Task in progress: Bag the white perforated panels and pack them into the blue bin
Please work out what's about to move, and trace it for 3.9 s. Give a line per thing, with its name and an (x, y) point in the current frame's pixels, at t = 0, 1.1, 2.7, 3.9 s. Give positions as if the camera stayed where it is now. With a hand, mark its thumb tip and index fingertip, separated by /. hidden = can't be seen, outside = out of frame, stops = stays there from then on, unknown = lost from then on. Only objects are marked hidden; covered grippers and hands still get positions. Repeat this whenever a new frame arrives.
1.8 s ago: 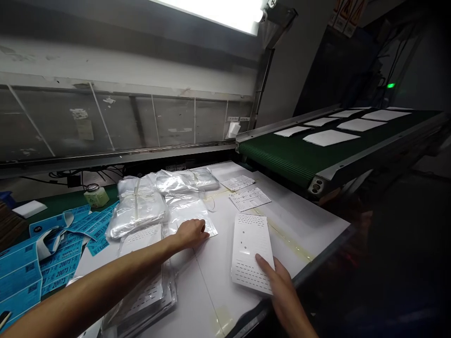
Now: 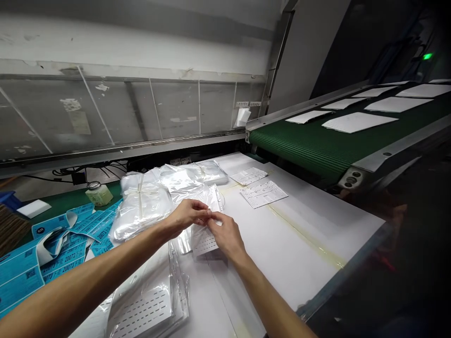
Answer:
white perforated panel pair: (206, 230) (234, 276) (256, 273) (251, 249)
clear plastic bag: (201, 214) (229, 264) (256, 271) (252, 245)
left hand: (213, 212)/(211, 214) (215, 194)/(221, 198) (247, 279)/(253, 249) (247, 266)/(245, 250)

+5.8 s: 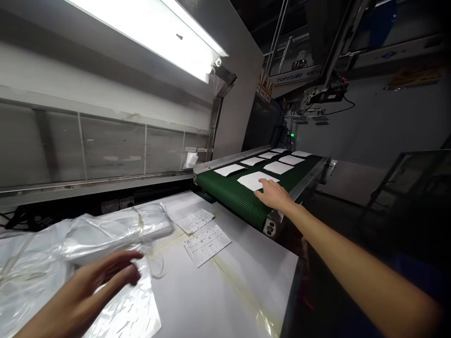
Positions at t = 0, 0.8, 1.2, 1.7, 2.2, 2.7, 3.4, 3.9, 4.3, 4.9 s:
white perforated panel: (256, 180) (251, 166) (253, 156) outside outside outside outside outside outside outside
white ribbed perforated panel: (229, 170) (229, 164) (182, 206) hidden hidden hidden hidden hidden hidden hidden
clear plastic bag: (127, 305) (127, 305) (127, 305) (127, 305) (127, 305) (127, 305) (127, 305) (115, 295) (116, 294) (116, 292)
left hand: (129, 269)/(136, 255) (223, 159)/(220, 164) (161, 178)/(166, 194) (103, 319)/outside outside outside (118, 334)/outside outside/(130, 335) (140, 337)/(134, 329) (143, 329)/(138, 326)
right hand: (255, 190)/(257, 182) (257, 170)/(258, 173) (262, 158)/(259, 157) unknown

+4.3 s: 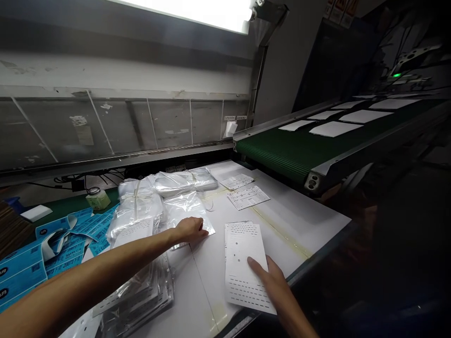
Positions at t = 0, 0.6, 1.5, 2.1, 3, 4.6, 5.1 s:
white perforated panel: (247, 265) (248, 264) (246, 265) (247, 266) (222, 268) (199, 259) (204, 241)
clear plastic bag: (187, 215) (188, 214) (187, 217) (189, 219) (186, 220) (193, 217) (199, 224)
left hand: (205, 232)/(201, 230) (206, 230)/(203, 229) (204, 226)/(201, 226) (197, 221)/(195, 224) (195, 222)/(196, 221) (198, 210)/(200, 213) (202, 217)/(206, 218)
right hand: (251, 254)/(249, 255) (250, 254)/(249, 254) (251, 254)/(250, 254) (250, 254)/(249, 254) (222, 251)/(222, 250) (203, 243)/(207, 234) (208, 230)/(218, 219)

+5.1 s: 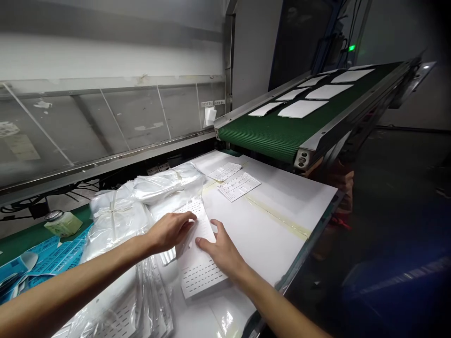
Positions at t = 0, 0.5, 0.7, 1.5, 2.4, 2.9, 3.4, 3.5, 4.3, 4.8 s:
white perforated panel: (199, 250) (212, 235) (233, 234) (233, 246) (237, 241) (232, 246) outside (124, 336) (113, 291) (120, 293)
clear plastic bag: (190, 230) (211, 229) (237, 227) (233, 241) (237, 241) (232, 246) outside (124, 336) (113, 291) (120, 293)
left hand: (192, 222)/(197, 222) (214, 243)/(220, 248) (234, 268)/(240, 271) (201, 232)/(215, 221) (228, 278)/(214, 250) (212, 237)/(225, 242) outside outside/(69, 294) (73, 295)/(86, 267) (46, 297)/(50, 278)
right hand: (201, 236)/(211, 219) (231, 243)/(235, 220) (248, 246)/(242, 232) (249, 240)/(247, 214) (238, 269)/(238, 251) (248, 300)/(257, 258) outside/(164, 326) (119, 297)/(124, 273) (102, 274)/(109, 252) (150, 248)/(160, 228)

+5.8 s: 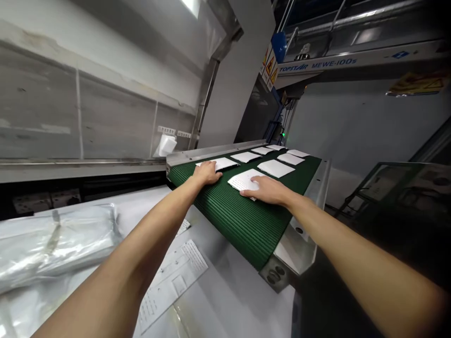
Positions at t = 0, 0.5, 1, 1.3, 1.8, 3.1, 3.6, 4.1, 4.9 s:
white perforated panel: (247, 182) (259, 155) hidden hidden hidden hidden hidden hidden hidden
white ribbed perforated panel: (218, 164) (183, 164) hidden hidden hidden hidden hidden hidden hidden
left hand: (222, 174)/(217, 168) (162, 153)/(164, 162) unknown
right hand: (241, 191)/(248, 179) (264, 162)/(260, 167) unknown

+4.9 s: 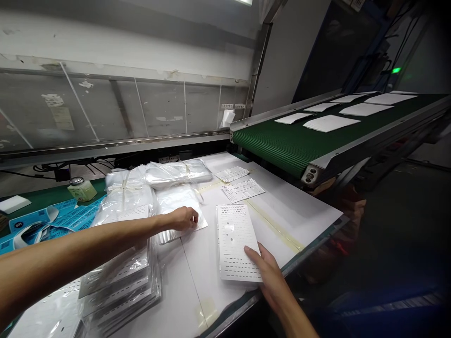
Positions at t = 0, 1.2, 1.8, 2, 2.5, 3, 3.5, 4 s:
white perforated panel: (237, 242) (221, 265) (207, 265) (203, 263) (205, 260) (201, 263) (185, 256) (187, 241)
left hand: (197, 226)/(194, 225) (189, 225)/(191, 225) (188, 210)/(187, 211) (187, 209)/(188, 211) (188, 223)/(190, 221) (188, 207)/(188, 207) (186, 209)/(188, 210) (188, 213)/(190, 215)
right hand: (248, 244)/(244, 236) (232, 259)/(226, 247) (215, 260)/(214, 252) (213, 256)/(214, 247) (213, 257)/(214, 251) (209, 260)/(210, 253) (196, 250)/(195, 243) (196, 232)/(201, 225)

